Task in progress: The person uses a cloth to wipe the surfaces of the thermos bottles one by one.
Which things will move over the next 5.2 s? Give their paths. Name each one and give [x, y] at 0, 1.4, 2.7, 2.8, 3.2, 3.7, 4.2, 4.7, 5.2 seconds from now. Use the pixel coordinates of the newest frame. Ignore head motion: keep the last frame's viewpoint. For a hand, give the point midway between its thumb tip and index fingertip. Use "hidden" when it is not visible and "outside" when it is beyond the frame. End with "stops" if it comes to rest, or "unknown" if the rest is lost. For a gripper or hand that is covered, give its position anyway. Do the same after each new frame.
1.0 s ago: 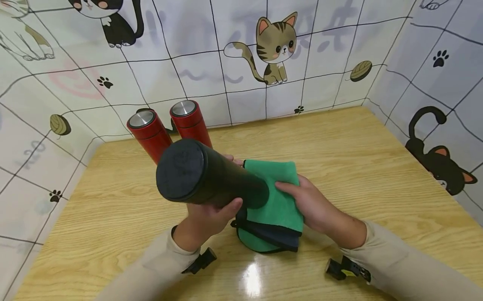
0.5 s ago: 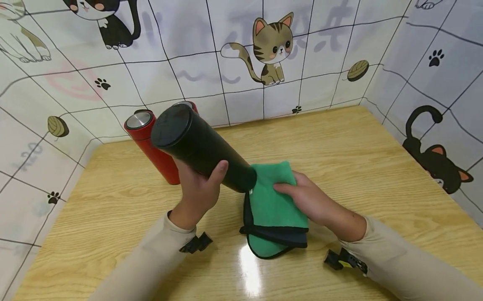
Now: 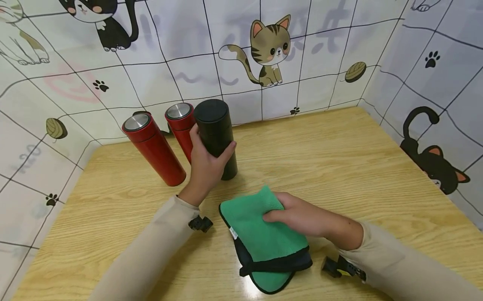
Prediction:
black thermos bottle: [218, 139] [228, 138] stops
red thermos bottle with silver top: [155, 150] [155, 150] [155, 150] [155, 150] [155, 150] [155, 150] [155, 150] [149, 150] [175, 174]
green cloth with black trim: [264, 237] [259, 239] [260, 241] [260, 240] [259, 241] [258, 235] [256, 233] [256, 226] [260, 198]
left hand: [224, 132] [235, 129] [237, 130] [237, 130] [227, 140] [199, 165] [140, 136] [152, 140] [183, 163]
right hand: [260, 212] [260, 207] [262, 206] [262, 206] [259, 202] [258, 207] [255, 208] [258, 201] [269, 178]

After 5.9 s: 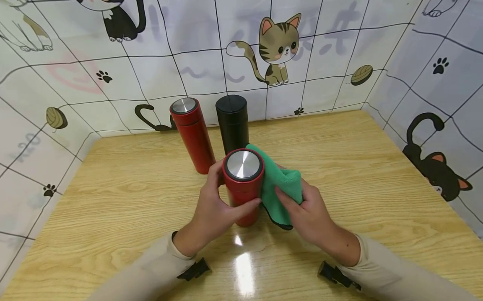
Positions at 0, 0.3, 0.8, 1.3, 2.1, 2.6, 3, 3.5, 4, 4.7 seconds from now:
right hand: [276, 178] [268, 187] [274, 186] [274, 186] [273, 188] [271, 185] [274, 186] [274, 185] [274, 184] [272, 187]

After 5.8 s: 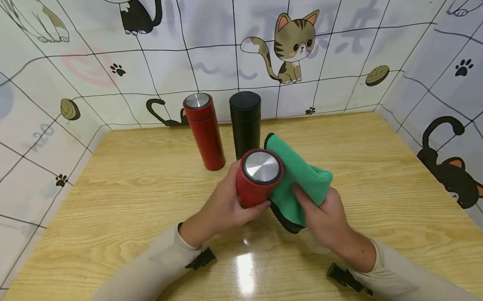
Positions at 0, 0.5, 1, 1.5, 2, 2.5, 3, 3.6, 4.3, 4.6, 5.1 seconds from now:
red thermos bottle with silver top: [255, 186] [239, 181] [232, 184] [238, 180] [249, 179] [214, 175] [220, 182] [170, 145] [172, 134] [172, 134] [176, 132]
green cloth with black trim: [297, 181] [304, 175] [295, 179] [296, 178] [288, 201] [277, 203] [277, 205] [271, 206] [275, 210] stops
left hand: [266, 183] [259, 178] [253, 178] [254, 173] [257, 174] [222, 170] [228, 175] [174, 138] [174, 124] [176, 125] [185, 131]
right hand: [294, 179] [305, 175] [295, 176] [296, 179] [283, 185] [280, 183] [278, 184] [274, 189] [280, 192] stops

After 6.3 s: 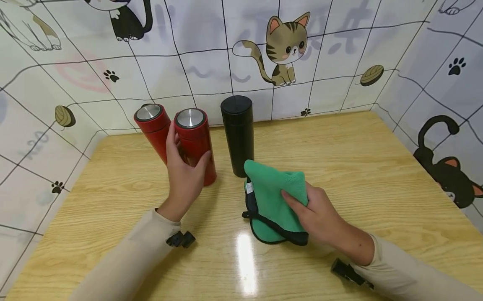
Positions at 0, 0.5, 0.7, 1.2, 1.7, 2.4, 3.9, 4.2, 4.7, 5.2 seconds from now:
red thermos bottle with silver top: [195, 145] [229, 181] [244, 187] [251, 187] [250, 187] [247, 189] stops
green cloth with black trim: [274, 201] [281, 191] [286, 190] [285, 199] stops
left hand: [197, 137] [225, 176] [241, 181] [249, 182] [247, 181] [244, 183] [250, 186] stops
right hand: [282, 188] [290, 180] [290, 181] [282, 189] stops

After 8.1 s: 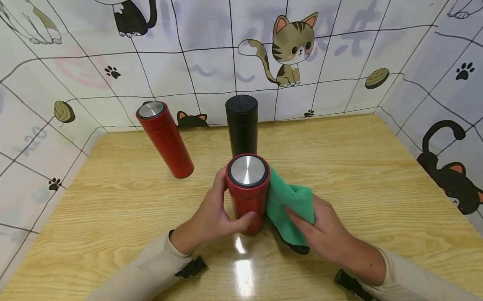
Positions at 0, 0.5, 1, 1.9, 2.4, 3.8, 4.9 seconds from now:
green cloth with black trim: [288, 207] [288, 208] [288, 209] [287, 209] [286, 207] [297, 198] hidden
left hand: [250, 188] [256, 192] [256, 191] [256, 191] [257, 189] [262, 195] unknown
right hand: [284, 197] [284, 199] [283, 199] [282, 198] [283, 197] [292, 188] unknown

